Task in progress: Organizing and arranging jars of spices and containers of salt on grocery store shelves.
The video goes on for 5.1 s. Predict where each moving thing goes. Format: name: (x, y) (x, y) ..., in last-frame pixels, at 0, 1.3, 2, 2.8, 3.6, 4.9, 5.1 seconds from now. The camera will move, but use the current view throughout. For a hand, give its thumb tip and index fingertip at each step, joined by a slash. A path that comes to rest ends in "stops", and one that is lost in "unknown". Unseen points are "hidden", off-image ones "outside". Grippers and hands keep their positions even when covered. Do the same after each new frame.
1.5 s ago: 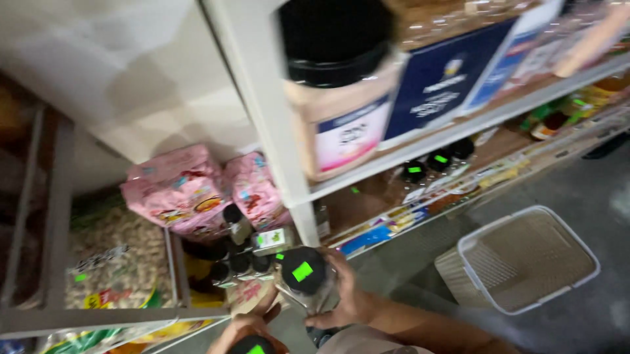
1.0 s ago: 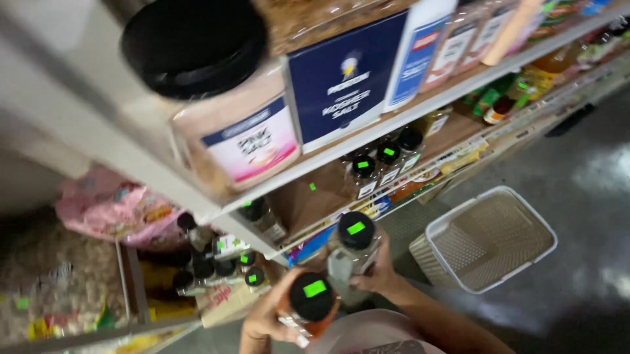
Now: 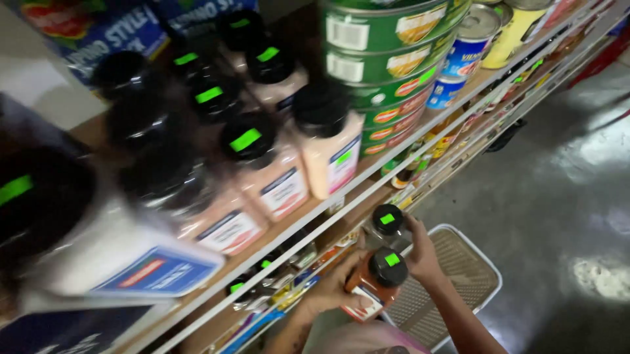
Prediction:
clear spice jar with black lid: (385, 229) hidden (351, 186) stops
red paprika jar: (375, 283) (375, 213) (396, 177) (393, 175) (381, 174) hidden hidden
left hand: (368, 304)/(375, 255) (368, 220)/(354, 206) (372, 203)/(357, 193) (370, 202)/(353, 186) (350, 222)/(345, 223) (347, 277)/(345, 265) outside
right hand: (386, 254)/(405, 214) (386, 187)/(387, 177) (380, 200)/(407, 168) (373, 192)/(400, 168) (370, 196)/(378, 180) (338, 261)/(333, 260) outside/(265, 345)

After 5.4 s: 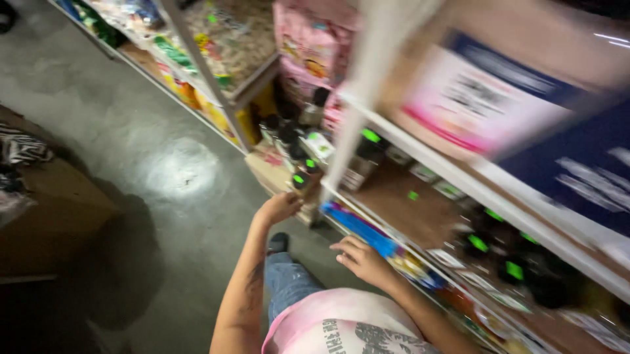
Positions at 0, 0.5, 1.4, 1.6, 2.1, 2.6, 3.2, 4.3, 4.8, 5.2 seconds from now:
thyme jar with black lid: (315, 108) (315, 108) (317, 102) (287, 89) (262, 78) (254, 112) (372, 221) (381, 245) (465, 317) (502, 344)
thyme jar with black lid: (319, 147) (319, 147) (313, 139) (305, 126) (309, 110) (290, 146) (409, 240) (414, 271) (497, 348) outside
left hand: (305, 207)/(301, 213) (286, 190)/(286, 188) (322, 124)/(318, 101) (301, 100)/(296, 93) (268, 85)/(282, 77) (261, 119)/(271, 109) (372, 208)/(377, 194) (383, 235)/(368, 208) (455, 296)/(451, 267) (483, 317)/(473, 292)
right hand: (339, 259)/(334, 249) (310, 172)/(314, 151) (308, 154)/(330, 149) (304, 141)/(327, 136) (334, 129)/(315, 116) (298, 164)/(298, 147) (388, 250)/(436, 237) (396, 272)/(441, 264) (467, 341)/(519, 333) outside/(543, 347)

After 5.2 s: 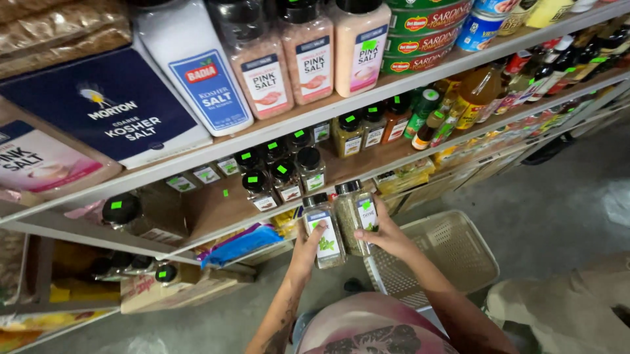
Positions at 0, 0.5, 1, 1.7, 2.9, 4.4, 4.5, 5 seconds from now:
thyme jar with black lid: (323, 231) (322, 230) (291, 253) (257, 264) (247, 261) (242, 274) (229, 280) (152, 338)
thyme jar with black lid: (356, 218) (356, 216) (322, 233) (281, 247) (273, 243) (290, 251) (277, 254) (194, 306)
left hand: (321, 224)/(312, 215) (319, 222)/(308, 213) (292, 256)/(276, 230) (236, 253)/(233, 254) (221, 251)/(227, 246) (260, 295)/(234, 249) (246, 300)/(222, 255) (164, 350)/(154, 313)
right hand: (356, 233)/(370, 193) (357, 233)/(367, 188) (330, 251)/(323, 197) (281, 241)/(281, 214) (279, 237)/(273, 209) (297, 279)/(280, 230) (286, 282)/(269, 233) (194, 326)/(182, 283)

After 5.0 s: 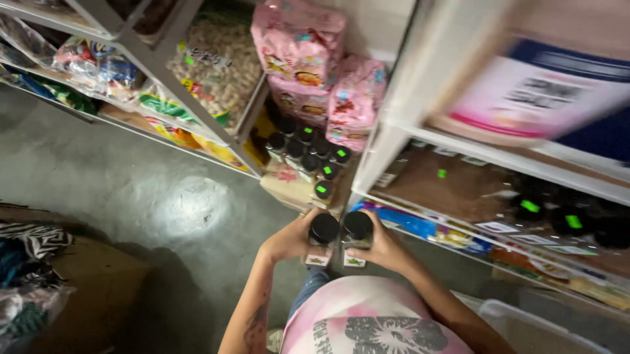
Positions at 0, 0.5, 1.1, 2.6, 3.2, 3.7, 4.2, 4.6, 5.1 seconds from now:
thyme jar with black lid: (321, 238) (279, 206) (280, 179) hidden hidden hidden (274, 166) stops
thyme jar with black lid: (356, 237) (306, 215) (305, 183) (297, 176) stops
herb jar with purple-trimmed label: (294, 151) (294, 151) (294, 151) (284, 163) (275, 187) (266, 199) (347, 247) (380, 192) (376, 187)
dried herb jar with black lid: (277, 146) (277, 146) (277, 146) hidden (277, 136) (285, 160) (410, 215) (417, 151) (402, 140)
left hand: (328, 257)/(330, 218) (287, 215)/(276, 192) (287, 190)/(284, 161) (276, 151)/(273, 149) (260, 179)/(269, 172) (244, 189)/(262, 182) (328, 226)/(367, 220) (362, 178)/(380, 177) (359, 174)/(380, 175)
right hand: (348, 253)/(359, 209) (304, 229)/(308, 197) (306, 198)/(306, 171) (313, 155)/(311, 151) (279, 146)/(274, 133) (289, 174)/(286, 153) (402, 225)/(409, 192) (409, 154)/(410, 128) (413, 167)/(416, 141)

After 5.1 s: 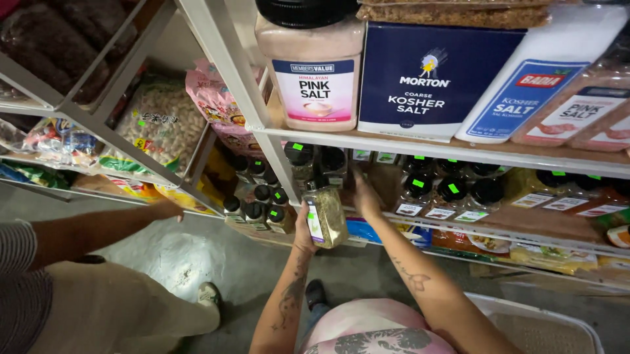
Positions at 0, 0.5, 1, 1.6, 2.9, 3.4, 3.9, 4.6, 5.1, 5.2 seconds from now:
herb jar with purple-trimmed label: (324, 212) (334, 216) (341, 210) (361, 176) (360, 165) stops
oregano jar with black lid: (241, 166) (241, 166) (241, 166) (241, 166) (241, 166) (241, 166) (241, 166) (241, 166) (241, 171) (226, 159)
left hand: (304, 202)/(325, 200) (316, 205)/(332, 206) (319, 197)/(345, 200) (325, 188)/(335, 186) (327, 181)/(342, 176) (274, 247)/(276, 240) (247, 229)/(243, 219) (254, 195)/(249, 178) (254, 184)/(244, 166) (243, 169)/(228, 150)
right hand: (356, 188)/(351, 165) (344, 185)/(357, 168) (362, 203)/(361, 203) (357, 194)/(381, 164) (363, 189)/(383, 170) (285, 260)/(274, 244) (263, 227)/(261, 222) (271, 184)/(263, 166) (253, 181)/(257, 157) (252, 188)/(255, 161)

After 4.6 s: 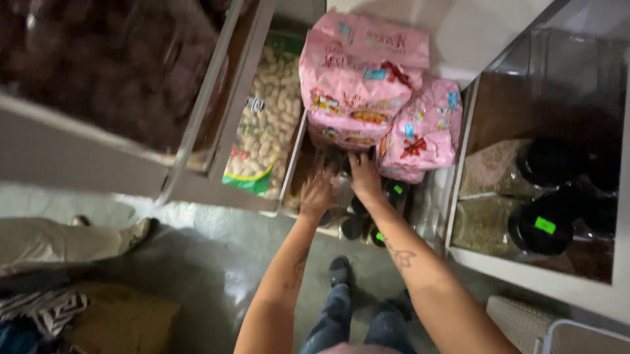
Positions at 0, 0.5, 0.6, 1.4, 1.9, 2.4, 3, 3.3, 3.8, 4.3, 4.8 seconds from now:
oregano jar with black lid: (330, 162) (332, 161) (338, 162) outside (499, 349) (493, 340) (559, 350) (512, 310) (504, 271) (518, 258) (518, 258)
herb jar with green-stickered lid: (355, 160) (363, 171) (373, 196) (553, 319) (560, 263) (539, 253) stops
left hand: (332, 184)/(330, 163) (337, 173)/(327, 147) (345, 169)/(329, 137) (490, 353)/(500, 302) (520, 319)/(516, 261) (512, 298)/(498, 257) outside/(537, 304) (479, 309)/(484, 281) (465, 270)/(456, 255) (481, 276)/(480, 262) (479, 270)/(480, 255)
right hand: (356, 173)/(350, 149) (355, 185)/(369, 156) (364, 206)/(382, 175) (546, 331)/(584, 301) (549, 272)/(592, 247) (540, 281)/(605, 262) (496, 325)/(532, 296) (478, 300)/(521, 279) (482, 276)/(523, 267) (514, 271)/(571, 268) (502, 266)/(547, 250)

